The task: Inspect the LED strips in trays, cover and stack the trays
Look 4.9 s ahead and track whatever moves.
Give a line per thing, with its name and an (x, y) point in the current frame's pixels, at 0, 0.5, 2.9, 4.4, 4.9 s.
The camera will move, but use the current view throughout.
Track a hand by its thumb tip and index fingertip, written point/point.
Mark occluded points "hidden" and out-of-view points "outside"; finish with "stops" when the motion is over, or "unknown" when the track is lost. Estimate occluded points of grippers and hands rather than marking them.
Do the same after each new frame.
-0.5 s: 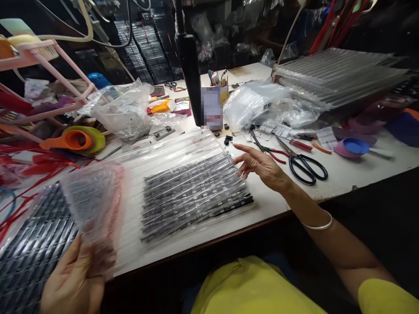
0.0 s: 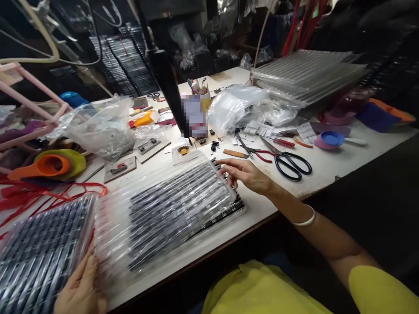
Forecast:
clear tray of black LED strips: (183, 214) (183, 214) (372, 230) hidden hidden
clear ribbed plastic tray cover: (167, 214) (173, 210) (382, 231) hidden hidden
left hand: (99, 253)/(95, 245) (112, 249)/(110, 239) (353, 239)/(330, 235) (138, 294)/(142, 270) outside
right hand: (223, 168)/(214, 164) (224, 168)/(218, 164) (400, 202)/(403, 198) unknown

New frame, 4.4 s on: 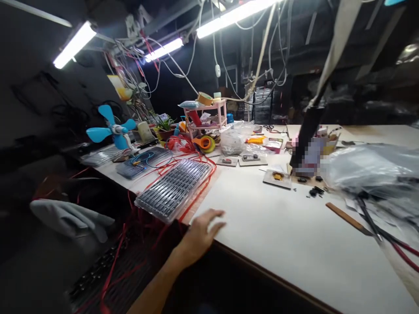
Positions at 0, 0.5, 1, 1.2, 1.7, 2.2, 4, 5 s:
clear tray of black LED strips: (175, 188) (175, 188) (178, 196) (152, 210) (176, 224) (273, 229) (272, 202) (266, 215)
clear ribbed plastic tray cover: hidden hidden hidden hidden hidden hidden (271, 206) (267, 214)
left hand: (222, 224)/(225, 217) (138, 221)/(140, 216) unknown

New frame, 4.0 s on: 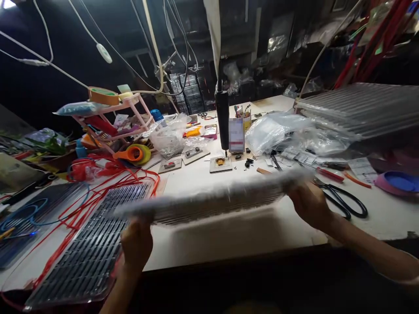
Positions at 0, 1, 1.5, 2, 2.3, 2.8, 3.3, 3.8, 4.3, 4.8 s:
clear tray of black LED strips: (219, 201) (222, 210) (221, 211) (225, 211) (220, 212) (220, 212) (220, 217) (227, 216) (216, 217) (222, 211)
clear ribbed plastic tray cover: (219, 204) (221, 208) (220, 209) (224, 210) (218, 210) (219, 211) (219, 214) (227, 208) (260, 164) hidden
left hand: (149, 215)/(156, 211) (181, 209)/(180, 199) (175, 214)/(178, 203) (173, 216)/(177, 205) (172, 214)/(174, 202) (173, 214)/(174, 204) (172, 216)/(171, 208) (175, 220)/(176, 210) (169, 219)/(167, 208) (193, 225)/(196, 219)
right hand: (288, 192)/(278, 188) (240, 219)/(234, 201) (229, 241)/(220, 212) (186, 200)/(186, 204) unknown

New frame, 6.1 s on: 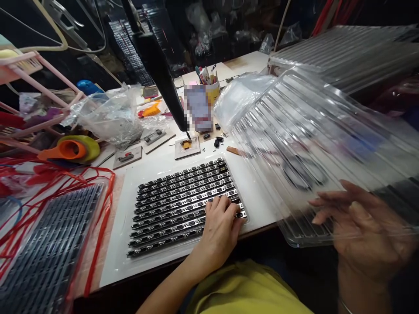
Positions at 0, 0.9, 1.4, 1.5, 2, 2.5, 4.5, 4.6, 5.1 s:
clear ribbed plastic tray cover: (324, 153) (327, 158) (333, 161) (333, 159) (342, 166) (333, 164) (210, 202) (204, 205) (184, 210)
left hand: (240, 216)/(240, 214) (232, 201)/(234, 205) (234, 201)/(233, 201) (234, 200)/(233, 201) (214, 167)/(222, 167) (224, 170)/(221, 168) unknown
right hand: (354, 208)/(347, 184) (351, 207)/(342, 185) (361, 209)/(352, 187) (363, 210)/(353, 187) (376, 214)/(366, 192) (363, 214)/(354, 192) (236, 173)/(240, 158) (218, 176)/(226, 160) (226, 173)/(228, 166)

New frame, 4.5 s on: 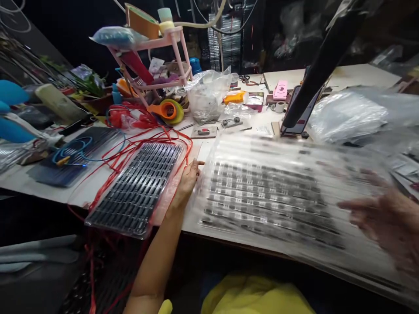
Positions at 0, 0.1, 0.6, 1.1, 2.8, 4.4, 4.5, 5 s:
clear tray of black LED strips: (265, 202) (265, 202) (264, 201) (256, 199) (270, 201) (268, 207) (267, 206) (262, 208)
clear ribbed plastic tray cover: (291, 205) (288, 205) (264, 199) (258, 197) hidden hidden hidden hidden
clear ribbed plastic tray cover: hidden hidden hidden hidden (274, 200) (124, 186) (124, 185) (137, 179)
right hand: (374, 192)/(359, 177) (347, 185)/(336, 171) (332, 185)/(326, 179) (323, 194)/(304, 177) (328, 172)/(333, 190) (346, 208)/(335, 197) (347, 209)/(337, 197) (338, 210)/(327, 199)

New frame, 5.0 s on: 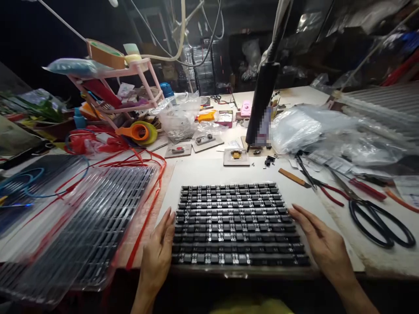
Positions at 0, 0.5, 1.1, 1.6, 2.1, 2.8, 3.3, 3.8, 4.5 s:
clear tray of black LED strips: (234, 224) (236, 218) (231, 217) (236, 216) (238, 220) (226, 222) (230, 220) (234, 221) (239, 217)
flat orange-handled blade tool: (294, 178) (294, 178) (294, 178) (294, 178) (290, 173) (288, 174) (298, 173) (297, 170) (246, 164)
left hand: (173, 224)/(172, 209) (188, 236)/(185, 208) (212, 247)/(213, 215) (192, 225)/(181, 198) (188, 194)/(177, 181) (189, 199)/(184, 181) (172, 185)/(177, 186) (182, 187)/(182, 185) (255, 211)/(246, 188)
right hand: (296, 214)/(289, 204) (293, 210)/(288, 200) (263, 219)/(254, 203) (279, 207)/(269, 191) (291, 178)/(294, 178) (288, 173)/(287, 179) (289, 171)/(297, 161) (291, 167)/(299, 157) (241, 159)/(243, 154)

